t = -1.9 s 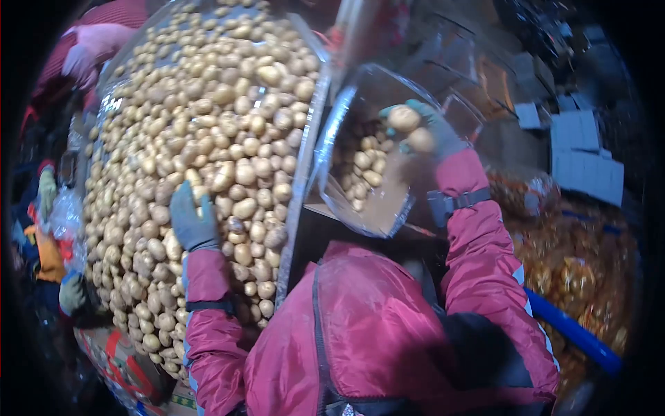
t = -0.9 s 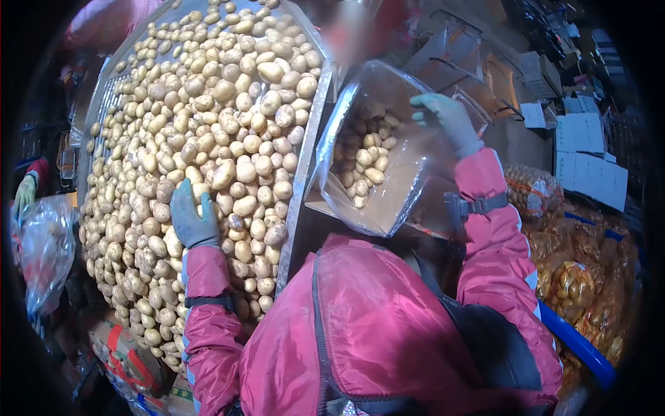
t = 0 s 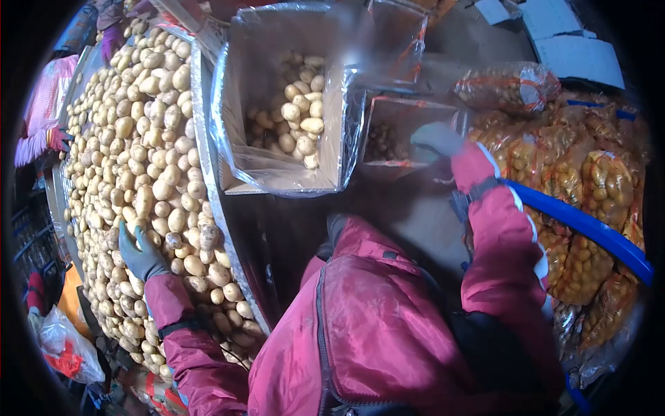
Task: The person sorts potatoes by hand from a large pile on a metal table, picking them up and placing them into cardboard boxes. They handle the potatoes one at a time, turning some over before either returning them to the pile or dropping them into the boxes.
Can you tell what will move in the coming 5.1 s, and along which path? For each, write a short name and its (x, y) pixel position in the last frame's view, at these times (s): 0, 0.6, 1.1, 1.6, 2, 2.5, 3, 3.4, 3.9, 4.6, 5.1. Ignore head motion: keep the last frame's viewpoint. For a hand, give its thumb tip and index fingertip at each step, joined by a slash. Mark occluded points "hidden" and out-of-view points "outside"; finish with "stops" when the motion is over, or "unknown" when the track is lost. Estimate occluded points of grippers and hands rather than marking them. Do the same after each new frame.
handful of yellow potatoes: hidden hidden hidden hidden hidden (407, 140) (485, 67) hidden hidden hidden hidden
left hand: (137, 227)/(122, 221) (132, 229)/(121, 223) (130, 232)/(120, 224) (131, 230)/(118, 222) (130, 232)/(117, 227) (133, 229)/(119, 226) (135, 226)/(119, 226) (134, 229)/(118, 228) (132, 230)/(114, 230) (127, 233)/(110, 230) (91, 197)/(82, 194)
right hand: (413, 137)/(411, 139) (375, 134)/(380, 134) (356, 136)/(361, 135) (355, 139)/(361, 138) (356, 137)/(361, 135) (395, 138)/(400, 137) (483, 52)/(479, 38) (454, 49)/(448, 39) (183, 106)/(179, 104) (122, 149)/(120, 136) (127, 172)/(129, 174)

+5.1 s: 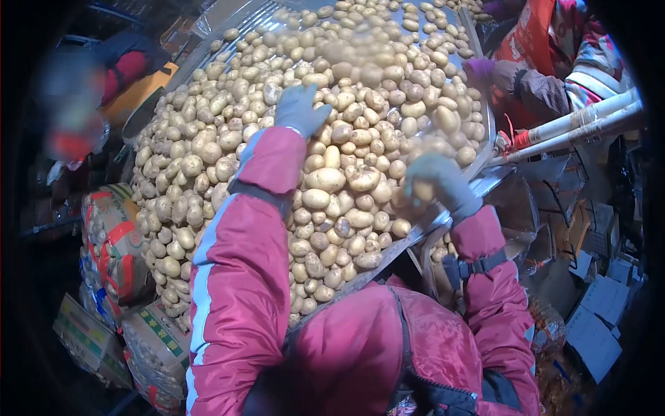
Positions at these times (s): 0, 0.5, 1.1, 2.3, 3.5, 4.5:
tan potato: (423, 190) (395, 173) (432, 264) hidden hidden hidden
left hand: (330, 100)/(320, 80) (340, 196)/(339, 164) (423, 228)/(425, 213) (353, 219)/(335, 184) (374, 277)/(380, 256) (286, 225)/(271, 203)
right hand: (413, 176)/(407, 173) (388, 151)/(379, 142) (436, 239)/(416, 231) (364, 233)/(355, 220) (396, 216)/(388, 203) (397, 258)/(386, 253)

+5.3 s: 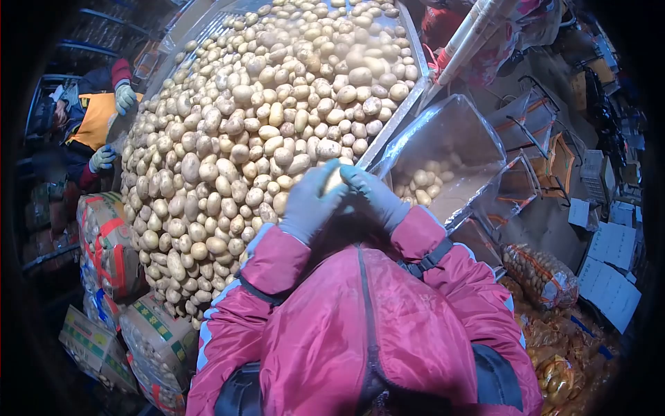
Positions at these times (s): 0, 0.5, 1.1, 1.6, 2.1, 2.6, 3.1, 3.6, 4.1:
long yellow potato: (334, 180) (380, 201) (384, 230) (469, 234) (581, 184) hidden hidden hidden hidden
oval tan potato: hidden hidden hidden hidden hidden hidden hidden (295, 107) (335, 196)
yellow potato: hidden hidden hidden hidden hidden hidden hidden (216, 109) (312, 178)
left hand: (341, 188)/(331, 161) (373, 212)/(374, 190) (372, 233)/(374, 223) (298, 210)/(285, 189) (292, 212)/(279, 189) (294, 220)/(278, 194) (208, 180)/(201, 163) (218, 114)/(218, 97) (308, 186)/(303, 160)
right hand: (345, 171)/(334, 175) (403, 180)/(374, 188) (392, 226)/(378, 228) (479, 236)/(465, 230) (542, 196)/(537, 190) (354, 167)/(345, 163) (232, 103)/(229, 90) (270, 93)/(266, 95) (314, 163)/(312, 186)

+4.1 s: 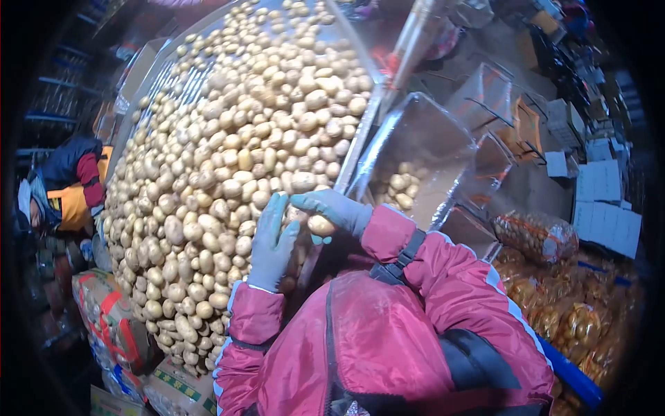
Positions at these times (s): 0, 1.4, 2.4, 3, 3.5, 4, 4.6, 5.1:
oval tan potato: (321, 225) (424, 195) (437, 165) (440, 246) hidden hidden hidden hidden
yellow potato: (296, 215) (416, 179) hidden hidden hidden hidden hidden hidden
left hand: (294, 224)/(282, 199) (184, 241)/(171, 233) (195, 205)/(179, 199) (179, 211)/(180, 209) (183, 229)/(177, 222) (170, 239)/(159, 228) (216, 234)/(198, 222) (191, 224)/(186, 213)
right hand: (294, 200)/(298, 222) (425, 168)/(414, 173) (447, 160)/(437, 161) (481, 232)/(474, 237) (437, 196)/(426, 197) (235, 235)/(219, 223) (224, 218)/(212, 199) (226, 196)/(223, 195)

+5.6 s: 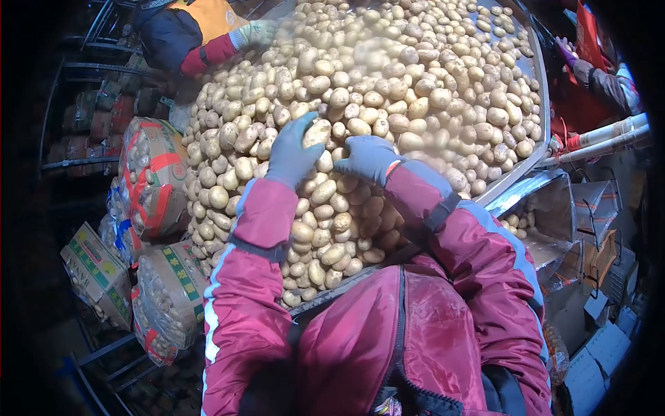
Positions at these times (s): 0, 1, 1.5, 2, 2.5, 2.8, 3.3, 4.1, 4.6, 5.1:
large pale oblong potato: (317, 133) (540, 248) (582, 268) hidden hidden hidden hidden hidden hidden hidden
oval yellow potato: (419, 200) (529, 275) (570, 280) hidden hidden hidden hidden hidden hidden hidden
small oval pale potato: hidden hidden hidden hidden hidden (351, 79) (345, 106) (424, 144) (463, 139) (389, 70)
oval pale potato: hidden hidden hidden hidden hidden hidden hidden (467, 175) (511, 212) hidden
left hand: (319, 144)/(314, 113) (422, 192)/(423, 171) (448, 219)/(451, 202) (382, 93)/(379, 77) (399, 77)/(398, 72) (341, 64)/(358, 64) (340, 92)/(354, 86) (426, 119)/(438, 127) (466, 160)/(467, 135) (395, 55)/(399, 60)
right hand: (339, 166)/(351, 155) (543, 252)/(540, 242) (585, 267)/(581, 264) (544, 186)/(536, 179) (455, 132)/(447, 131) (419, 70)/(415, 66) (402, 81)/(405, 78) (456, 171)/(449, 163) (511, 209)/(502, 209) (485, 136)/(486, 125)

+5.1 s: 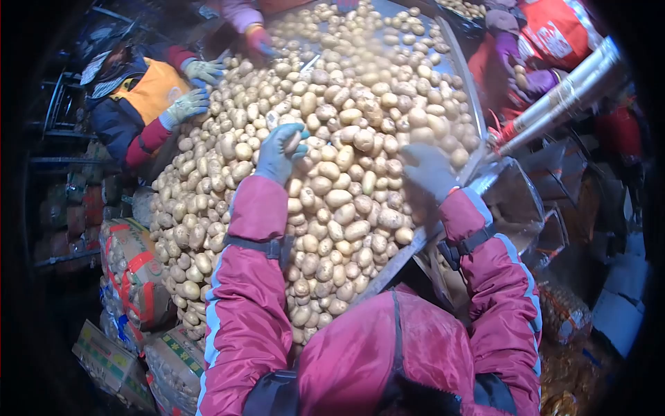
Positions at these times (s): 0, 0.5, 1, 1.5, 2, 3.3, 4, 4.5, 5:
small oval pale potato: (293, 140) (298, 152) (304, 166) (310, 183) hidden hidden hidden hidden hidden
oblong yellow potato: hidden hidden hidden (327, 158) (452, 236) hidden hidden hidden hidden
left hand: (293, 124)/(301, 125) (314, 102)/(310, 93) (292, 132)/(288, 119) (318, 156)/(329, 141) (457, 245)/(452, 222) (298, 153)/(277, 135) (300, 156)/(278, 136) stops
right hand: (410, 165)/(409, 153) (407, 162)/(403, 154) (409, 165)/(404, 154) (407, 162)/(405, 149) (457, 227)/(446, 220) (412, 145)/(417, 137) (412, 138)/(412, 127) (437, 142)/(436, 140) (364, 137)/(364, 122)

